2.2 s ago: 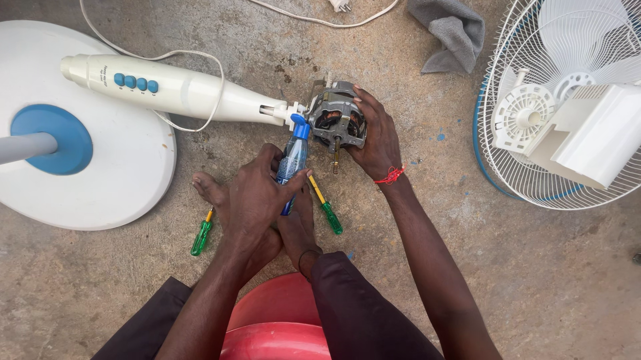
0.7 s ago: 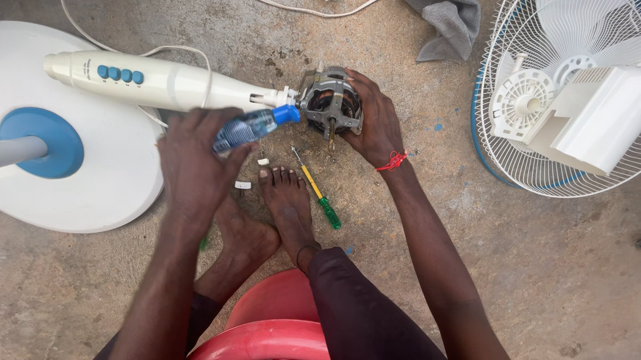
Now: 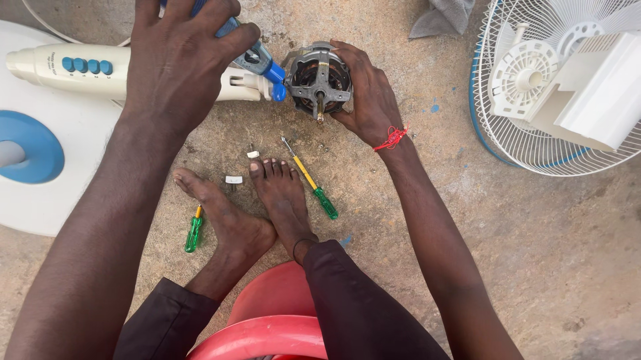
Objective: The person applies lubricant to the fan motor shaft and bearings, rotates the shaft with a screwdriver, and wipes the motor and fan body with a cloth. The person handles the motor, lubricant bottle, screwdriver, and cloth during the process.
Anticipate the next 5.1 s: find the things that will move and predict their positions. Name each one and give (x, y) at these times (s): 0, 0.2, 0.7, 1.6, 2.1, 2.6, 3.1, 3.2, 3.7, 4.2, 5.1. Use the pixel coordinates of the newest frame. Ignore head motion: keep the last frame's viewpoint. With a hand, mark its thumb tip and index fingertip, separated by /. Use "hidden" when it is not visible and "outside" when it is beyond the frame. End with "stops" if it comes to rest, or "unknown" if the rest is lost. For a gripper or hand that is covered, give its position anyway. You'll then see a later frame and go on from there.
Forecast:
blue-capped oil bottle: (245, 52) (249, 53) (242, 45) (275, 63) (204, 85) (204, 163) (233, 154) (241, 149) (260, 109) (263, 114) (263, 127)
fan motor with white control column: (319, 80) (320, 81) (319, 80) (318, 80) (318, 83) (329, 88) (333, 91) (327, 98) (318, 105) (319, 108) (317, 113)
left hand: (215, 41)/(234, 45) (228, 46)/(244, 49) (200, 34)/(225, 43) (251, 43)/(269, 45) (216, 105)/(189, 73) (223, 166)/(196, 145) (243, 175)/(223, 143) (251, 169)/(233, 141) (269, 128)/(247, 107) (268, 131)/(250, 108) (271, 142)/(250, 121)
right hand: (323, 115)/(335, 51) (322, 115)/(334, 52) (320, 116)/(334, 53) (320, 115)/(333, 52) (318, 120)/(323, 50) (333, 127)/(338, 46) (339, 87)/(336, 83) (332, 95)/(329, 89) (321, 103)/(321, 93) (316, 113)/(322, 97) (315, 121)/(322, 106)

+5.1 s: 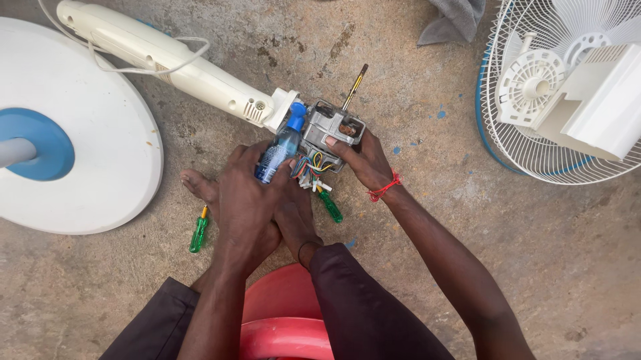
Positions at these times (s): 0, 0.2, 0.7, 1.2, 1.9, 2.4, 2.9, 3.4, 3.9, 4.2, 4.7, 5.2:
blue-capped oil bottle: (279, 151) (278, 150) (272, 149) (191, 169) (204, 147) (195, 149) (207, 172) stops
fan motor with white control column: (332, 135) (331, 137) (327, 135) (333, 130) (321, 135) (335, 109) (334, 108) (336, 105) (341, 105) (392, 99) (300, 350) outside
left hand: (288, 167)/(267, 145) (287, 164)/(267, 145) (283, 165)/(263, 143) (215, 176)/(189, 152) (222, 154)/(197, 131) (214, 154)/(190, 131) (186, 175)/(142, 139) (208, 119)/(170, 72) (224, 98)/(238, 63) (233, 107)/(225, 57) (210, 236)/(173, 208) (169, 258)/(122, 235)
right hand: (329, 144)/(336, 127) (326, 152)/(333, 126) (321, 153)/(330, 121) (330, 166)/(344, 97) (321, 165)/(331, 106) (332, 146)/(347, 74) (333, 146)/(348, 73) (326, 144)/(350, 64) (324, 144)/(352, 70) (341, 188)/(455, 52) unknown

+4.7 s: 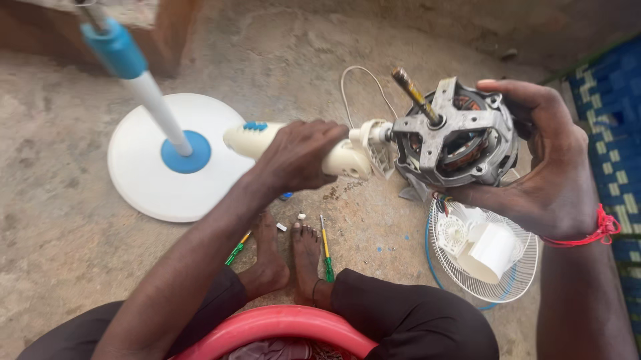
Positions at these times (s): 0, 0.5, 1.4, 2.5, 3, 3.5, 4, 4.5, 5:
fan motor with white control column: (454, 138) (436, 110) (442, 116) (440, 111) (437, 112) (433, 117) stops
left hand: (338, 175)/(345, 143) (328, 170)/(326, 142) (323, 176)/(339, 139) (327, 159)/(338, 127) (327, 155)/(333, 130) (327, 160)/(331, 135) stops
right hand: (446, 191)/(492, 85) (425, 166)/(461, 64) (432, 165)/(460, 79) (427, 158)/(456, 79) (425, 163)/(453, 78) (424, 164)/(448, 86) stops

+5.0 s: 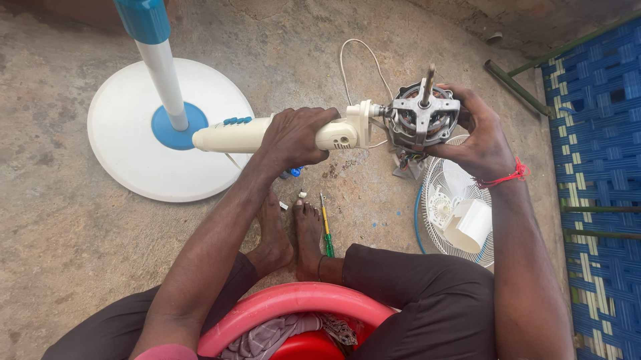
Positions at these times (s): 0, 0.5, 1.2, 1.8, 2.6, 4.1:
blue-capped oil bottle: (291, 173) (291, 173) (291, 173) (291, 173) (283, 153) hidden
fan motor with white control column: (422, 116) (419, 136) (397, 162) (387, 169) (382, 178) (384, 175)
left hand: (323, 153)/(332, 129) (324, 150)/(333, 127) (342, 138)/(352, 131) (329, 172)/(295, 170) (293, 151)/(261, 140) (298, 150)/(288, 150)
right hand: (417, 154)/(435, 89) (416, 166)/(433, 109) (389, 176)/(414, 151) (378, 182)/(405, 160) (370, 191)/(399, 169) (374, 190)/(399, 165)

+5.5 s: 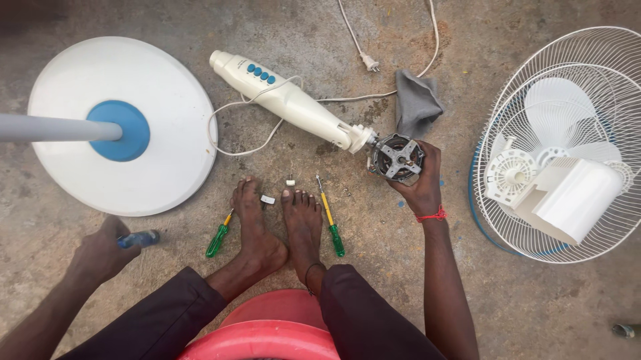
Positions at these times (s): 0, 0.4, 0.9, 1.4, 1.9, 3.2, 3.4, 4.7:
grey cloth: (417, 104) (417, 104) (417, 104) (417, 104) (417, 104) (419, 149) (417, 146) (449, 143)
left hand: (287, 225)/(256, 184) (289, 221)/(254, 178) (258, 192)/(270, 166) (327, 145)/(344, 124) (330, 146)/(344, 128) (332, 150)/(344, 130) stops
right hand: (383, 179)/(414, 141) (382, 182)/(412, 140) (387, 185)/(414, 143) (383, 188)/(411, 144) (429, 142)/(455, 113) (415, 181)/(399, 164) (419, 173)/(403, 161) (443, 166)/(447, 158)

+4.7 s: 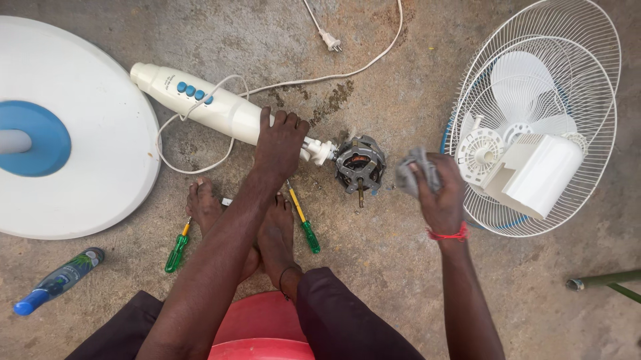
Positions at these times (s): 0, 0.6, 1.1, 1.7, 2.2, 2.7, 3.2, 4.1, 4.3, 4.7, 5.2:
fan motor with white control column: (360, 164) (358, 166) (360, 164) (363, 158) (365, 158) (364, 158) (363, 160) (365, 154) (370, 153) (376, 127) (378, 127)
grey cloth: (416, 172) (387, 190) (385, 186) (377, 196) (389, 194) (398, 192) (385, 165) (386, 171) (391, 164) (422, 134) (498, 144)
left hand: (289, 152)/(301, 127) (291, 150)/(300, 126) (294, 153)/(301, 128) (297, 157)/(302, 128) (296, 154)/(303, 127) (296, 155)/(301, 127) (295, 154)/(302, 128) (295, 149)/(303, 123) (299, 145)/(312, 118) (321, 138)/(330, 98) (313, 135)/(331, 99)
right hand: (411, 166)/(414, 156) (388, 198)/(383, 178) (389, 193)/(388, 176) (370, 195)/(387, 157) (376, 191)/(409, 158) (390, 186)/(409, 166) (368, 193)/(378, 166) (388, 188)/(390, 165) (394, 179)/(398, 157) (409, 137)/(424, 133) (496, 158)/(499, 148)

